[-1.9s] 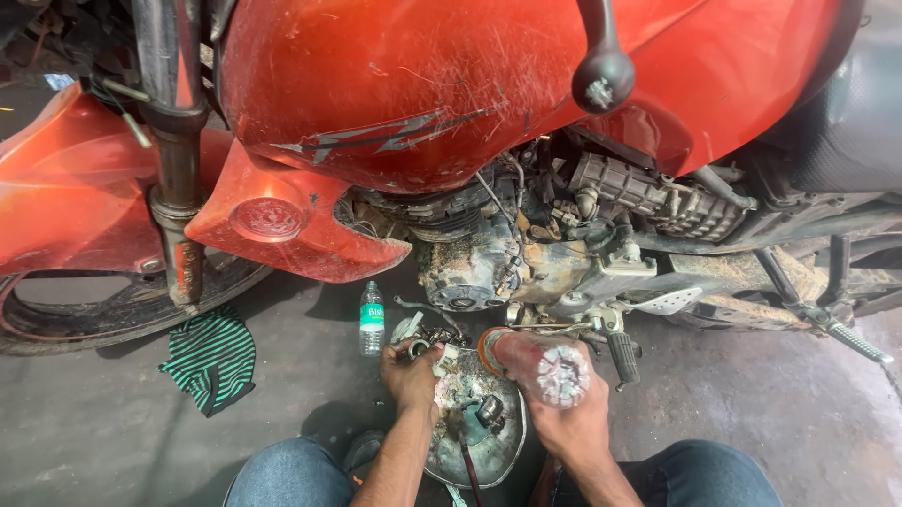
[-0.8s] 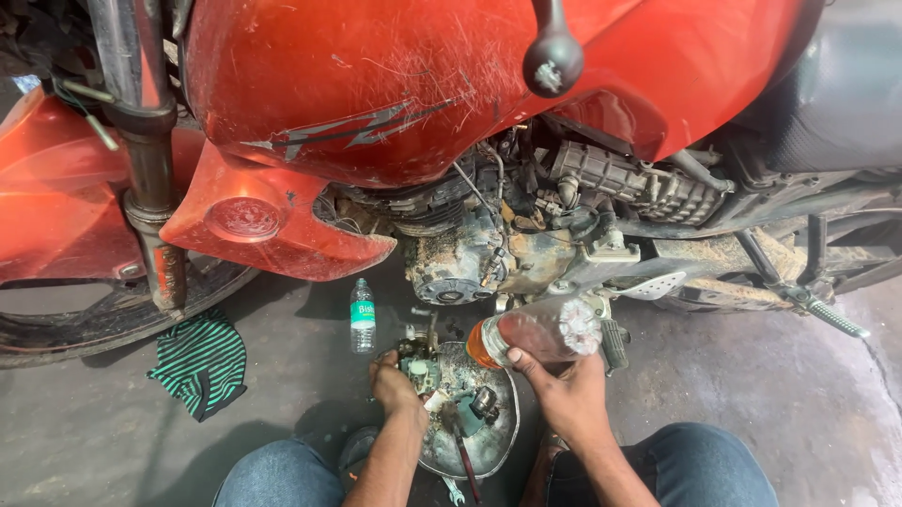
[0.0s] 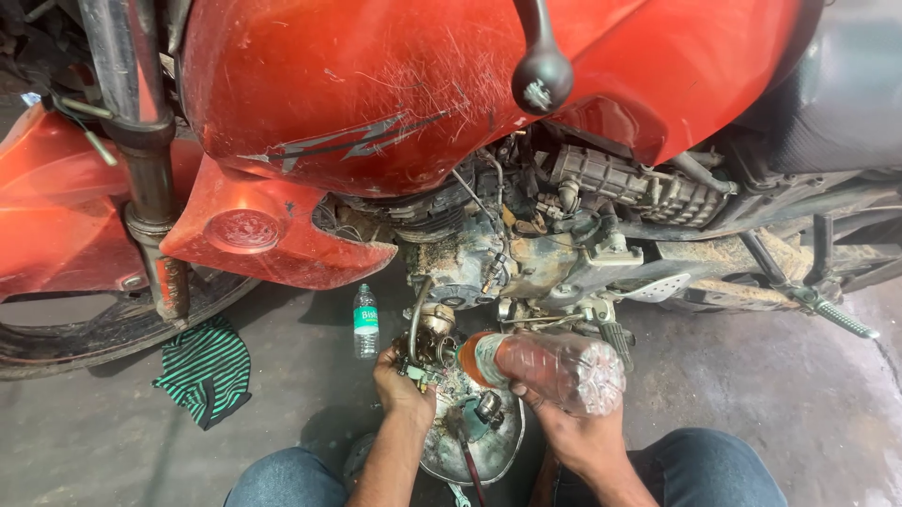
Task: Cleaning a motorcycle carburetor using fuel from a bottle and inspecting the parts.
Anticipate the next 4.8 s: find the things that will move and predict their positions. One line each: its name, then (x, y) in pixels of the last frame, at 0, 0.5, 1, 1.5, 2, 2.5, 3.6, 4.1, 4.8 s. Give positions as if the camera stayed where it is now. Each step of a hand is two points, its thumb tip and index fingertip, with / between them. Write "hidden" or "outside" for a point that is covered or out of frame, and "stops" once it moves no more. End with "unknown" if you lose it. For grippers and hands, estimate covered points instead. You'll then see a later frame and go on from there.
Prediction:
plastic bottle of orange fuel: (543, 366) (520, 384) (555, 352) (545, 358) (554, 337) (533, 345) (532, 344) (540, 342) (563, 368)
metal carburetor body: (428, 352) (429, 350) (428, 349) (430, 351) (439, 362) (454, 371) (439, 330) (439, 330) (426, 317)
left hand: (394, 348)/(404, 340) (394, 348)/(402, 336) (398, 347)/(419, 328) (399, 343)/(414, 333) (411, 335)/(426, 332) (437, 328)/(456, 338) (454, 349)/(422, 311) (446, 348)/(422, 312) (446, 337)/(398, 290)
right hand: (516, 388)/(545, 342) (516, 410)/(527, 357) (533, 373)/(567, 331) (526, 379)/(550, 342) (573, 330)/(559, 322) (555, 336)/(516, 327) (560, 334)/(529, 321) (563, 332)/(537, 319) (534, 382)/(570, 346)

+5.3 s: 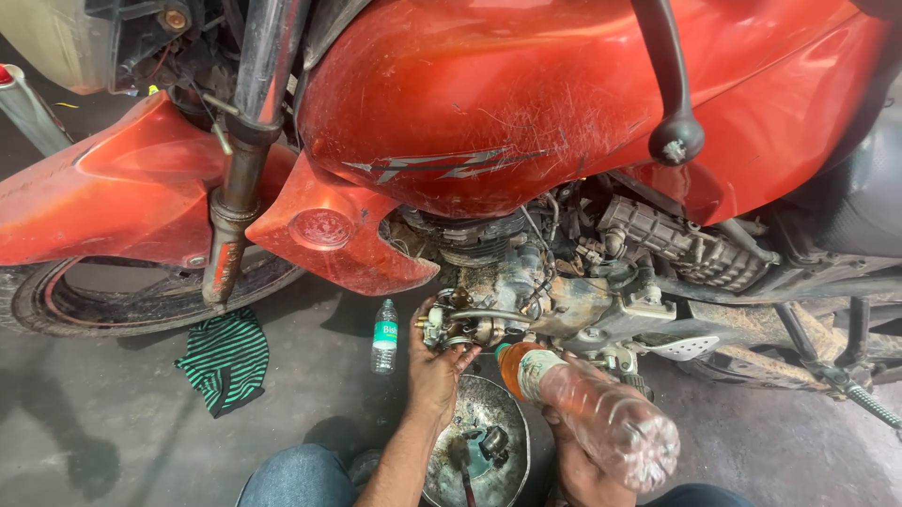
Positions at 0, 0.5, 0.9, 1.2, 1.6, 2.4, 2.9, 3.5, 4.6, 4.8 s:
plastic bottle of orange fuel: (593, 400) (594, 402) (594, 404) (587, 395) (587, 395) (574, 389) (579, 392) (583, 392) (557, 408) (566, 398)
metal carburetor body: (457, 328) (463, 322) (462, 324) (465, 329) (468, 334) (465, 329) (466, 331) (467, 332) (453, 347) (453, 346)
left hand: (464, 344)/(435, 300) (474, 342)/(444, 304) (463, 338)/(441, 311) (475, 350)/(445, 308) (460, 350)/(449, 308) (482, 361)/(467, 316) (480, 357)/(462, 316) (486, 349)/(464, 314) (413, 341)/(458, 339) (413, 341)/(458, 339)

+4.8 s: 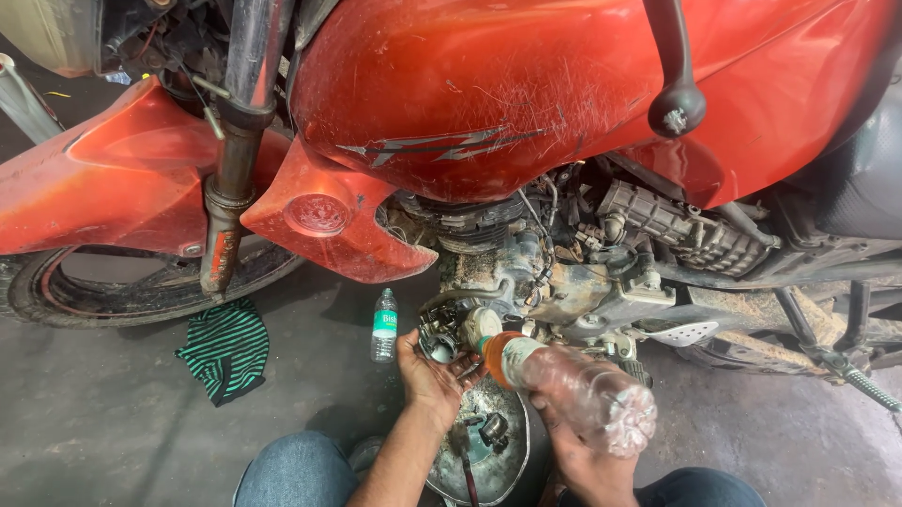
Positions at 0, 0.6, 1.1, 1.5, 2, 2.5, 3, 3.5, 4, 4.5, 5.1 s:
plastic bottle of orange fuel: (567, 386) (554, 391) (602, 346) (578, 346) (570, 352) (577, 350) (595, 345) (575, 359) (573, 365) (560, 375) (578, 367)
metal carburetor body: (452, 335) (457, 331) (457, 333) (484, 355) (498, 374) (512, 364) (473, 344) (454, 320) (447, 326) (447, 329) (441, 332)
left hand: (412, 330)/(458, 328) (422, 329)/(457, 327) (418, 331)/(455, 333) (447, 337)/(494, 354) (469, 347)/(483, 344) (525, 384)/(506, 331) (447, 316)/(475, 323) (423, 307)/(460, 308) (418, 308)/(442, 311) (429, 313)/(436, 313) (416, 311)/(437, 320)
right hand: (538, 399)/(577, 360) (533, 406)/(579, 370) (609, 350)/(612, 333) (604, 341)/(574, 327) (590, 349)/(561, 339) (600, 350)/(573, 336) (615, 347)/(597, 335) (561, 373)/(586, 347) (554, 382)/(575, 355) (551, 397)/(570, 366) (557, 384)/(583, 355)

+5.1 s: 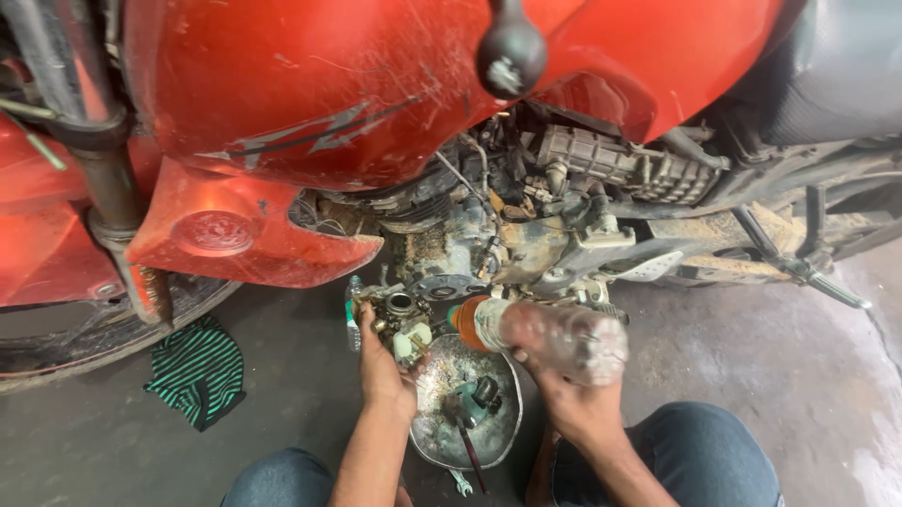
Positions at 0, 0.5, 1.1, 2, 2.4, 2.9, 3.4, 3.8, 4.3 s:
plastic bottle of orange fuel: (538, 334) (523, 337) (524, 341) (522, 341) (545, 313) (511, 399) (490, 475) (495, 486) (494, 474)
metal carburetor body: (399, 321) (401, 319) (410, 319) (402, 327) (406, 321) (433, 319) (438, 316) (438, 315) (460, 295)
left hand: (365, 306)/(394, 308) (380, 304)/(391, 306) (408, 308)/(397, 302) (389, 309)/(393, 316) (395, 305)/(395, 311) (446, 311)/(424, 311) (452, 312)/(429, 312) (452, 317)/(427, 310) (466, 307)/(437, 288)
right hand: (520, 356)/(543, 319) (512, 362)/(537, 325) (515, 363)/(536, 323) (516, 359)/(534, 315) (564, 310)/(563, 298) (534, 379)/(510, 378) (489, 468)/(493, 441) (496, 503)/(508, 481) (485, 484)/(491, 460)

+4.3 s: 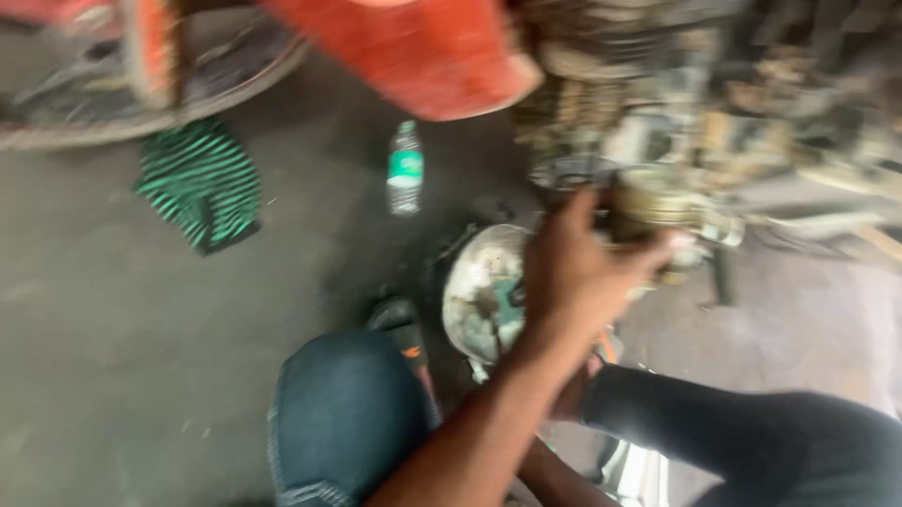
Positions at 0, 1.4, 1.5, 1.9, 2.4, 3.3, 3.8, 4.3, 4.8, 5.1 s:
metal carburetor body: (665, 218) (669, 215) (672, 217) (679, 216) (688, 215) (595, 220) (576, 223) (580, 232) (550, 236) (525, 217)
long green-handled screwdriver: hidden hidden hidden hidden (482, 434) outside outside outside outside outside
left hand: (684, 237)/(616, 198) (690, 263)/(667, 240) (697, 259)/(669, 225) (695, 267)/(674, 228) (710, 200)/(671, 206) (587, 194)/(582, 205) (556, 195)/(559, 204) (562, 205)/(563, 218) (527, 212)/(541, 216) (497, 195)/(520, 199)
right hand: (496, 418)/(507, 397) (489, 389)/(493, 378) (496, 395)/(499, 384) (493, 402)/(507, 394) (477, 399)/(467, 393) outside outside/(854, 204) outside/(837, 264) outside/(871, 234) (772, 326)/(698, 303)

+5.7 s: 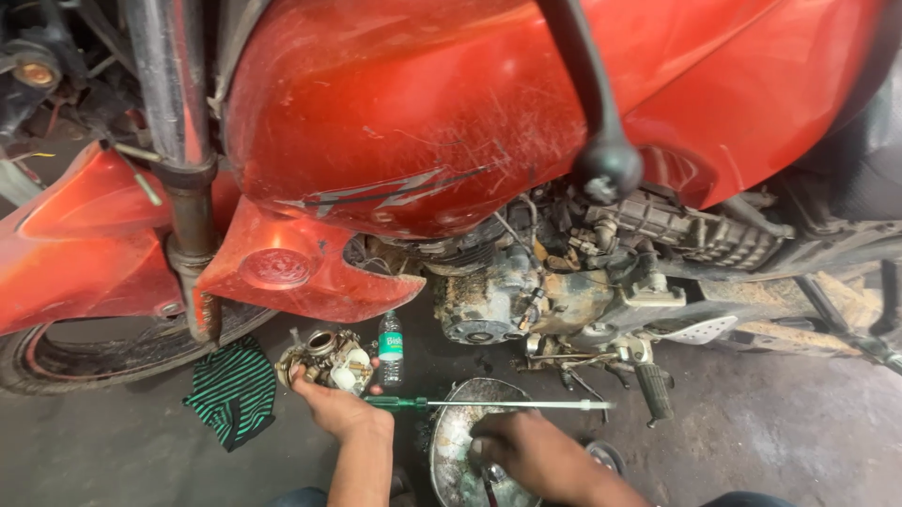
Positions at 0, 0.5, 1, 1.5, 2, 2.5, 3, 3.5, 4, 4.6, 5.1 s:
metal carburetor body: (328, 361) (348, 360) (349, 357) (321, 361) (351, 360) (351, 359) (351, 360) (348, 362) (316, 363) (262, 372) (272, 373)
long green-handled screwdriver: (486, 404) (471, 434) (477, 425) (468, 397) (518, 333) (487, 349) (494, 355) (483, 391) (476, 404) (417, 383) (472, 372)
left hand: (296, 365)/(323, 347) (312, 361)/(342, 348) (319, 356)/(352, 341) (291, 370)/(326, 346) (318, 362)/(350, 343) (321, 362)/(353, 342) (322, 364)/(352, 344) (310, 374)/(351, 343) (273, 383)/(316, 343) (222, 389)/(260, 346) (231, 387)/(270, 345)
right hand: (482, 438)/(474, 432) (440, 430)/(440, 422) (441, 424)/(452, 427) (477, 404)/(479, 410) (522, 348)/(525, 354) (503, 359)/(500, 360) (501, 367)/(501, 357) (497, 407)/(495, 399) (491, 412)/(486, 400) (516, 390)/(506, 376) (524, 364)/(516, 356)

